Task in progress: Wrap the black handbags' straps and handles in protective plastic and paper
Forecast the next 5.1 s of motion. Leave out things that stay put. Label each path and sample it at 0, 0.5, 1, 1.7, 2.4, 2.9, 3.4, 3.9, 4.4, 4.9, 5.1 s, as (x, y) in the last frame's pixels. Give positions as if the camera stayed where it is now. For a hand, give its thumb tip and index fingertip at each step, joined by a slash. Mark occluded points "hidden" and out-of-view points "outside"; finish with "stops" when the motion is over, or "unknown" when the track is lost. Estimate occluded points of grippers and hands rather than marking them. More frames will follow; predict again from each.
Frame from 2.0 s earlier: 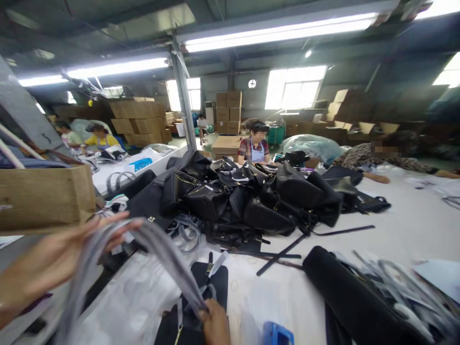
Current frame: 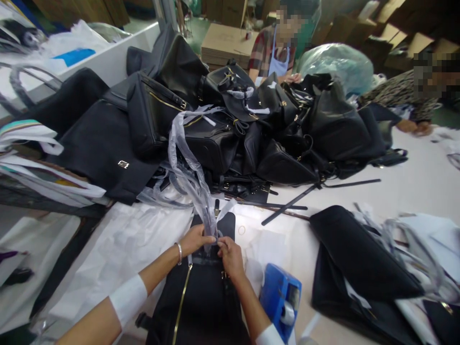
black handbag with plastic-wrapped straps: (201, 292) (200, 292) (201, 293) (201, 287) (202, 274) (206, 282) (209, 277) (211, 281) (212, 280) (206, 284) (202, 283)
left hand: (215, 237)/(214, 235) (216, 233)/(212, 242) (218, 246)/(216, 250) (215, 250)/(212, 256) (194, 227)/(190, 217) (224, 215)/(224, 218) (223, 216)/(224, 219) (224, 230)/(228, 232) (227, 221)/(234, 222) (221, 218)/(223, 214) (192, 218)/(194, 219)
right hand: (221, 243)/(217, 245) (220, 253)/(215, 251) (223, 251)/(221, 252) (224, 252)/(221, 254) (224, 237)/(220, 240) (220, 246)/(215, 255) (222, 242)/(216, 247) (224, 241)/(217, 242) (224, 237)/(221, 238) (227, 250)/(224, 244) (219, 247)/(216, 237)

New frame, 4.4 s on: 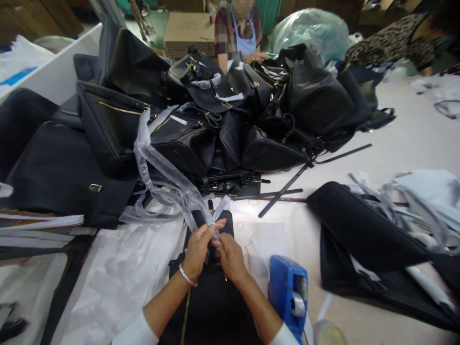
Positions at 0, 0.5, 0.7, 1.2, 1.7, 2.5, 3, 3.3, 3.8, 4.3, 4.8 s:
black handbag with plastic-wrapped straps: (207, 295) (206, 297) (204, 296) (204, 285) (202, 291) (203, 297) (208, 293) (209, 290) (213, 294) (214, 296) (217, 282)
left hand: (214, 227)/(222, 225) (206, 225)/(210, 219) (176, 231)/(180, 230) (178, 209)/(183, 211) (185, 219)/(187, 223) (186, 221)/(193, 222) (191, 218)/(194, 221) (185, 215)/(190, 219) (192, 231)/(192, 235) (171, 241)/(169, 232) (142, 338)/(151, 337)
right hand: (216, 243)/(214, 243) (223, 254)/(220, 248) (212, 255)/(207, 244) (191, 247)/(190, 251) (190, 247)/(187, 251) (193, 240)/(191, 242) (199, 252)/(196, 251) (201, 247)/(197, 247) (211, 243)/(207, 241) (217, 252)/(220, 251) outside/(158, 339)

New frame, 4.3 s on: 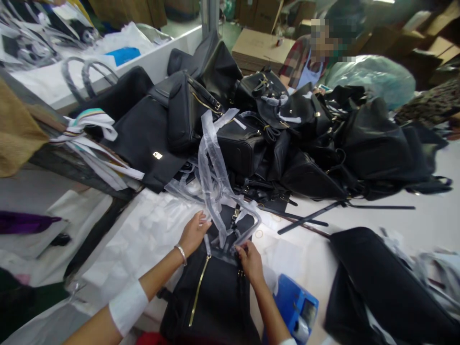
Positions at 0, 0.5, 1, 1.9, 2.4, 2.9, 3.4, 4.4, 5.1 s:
black handbag with plastic-wrapped straps: (214, 287) (217, 278) (215, 279) (219, 281) (221, 265) stops
white wrapping paper sheets: (286, 258) (286, 258) (286, 258) (286, 258) (286, 258) (283, 259) (283, 267) (285, 275) (286, 270)
left hand: (208, 221)/(205, 212) (172, 287)/(176, 290) (176, 283)/(184, 279) (238, 286)/(241, 275) (277, 286)/(278, 287) (272, 304)/(280, 305) (275, 271)/(281, 257) (290, 279)/(294, 279) (296, 275)/(294, 275)
right hand: (240, 247)/(241, 247) (185, 307)/(182, 294) (182, 295)/(193, 272) (309, 258)/(308, 249) (313, 287)/(313, 271) (310, 276)/(309, 265) (315, 270)/(311, 269) (301, 265)/(299, 262) (307, 259)/(305, 257)

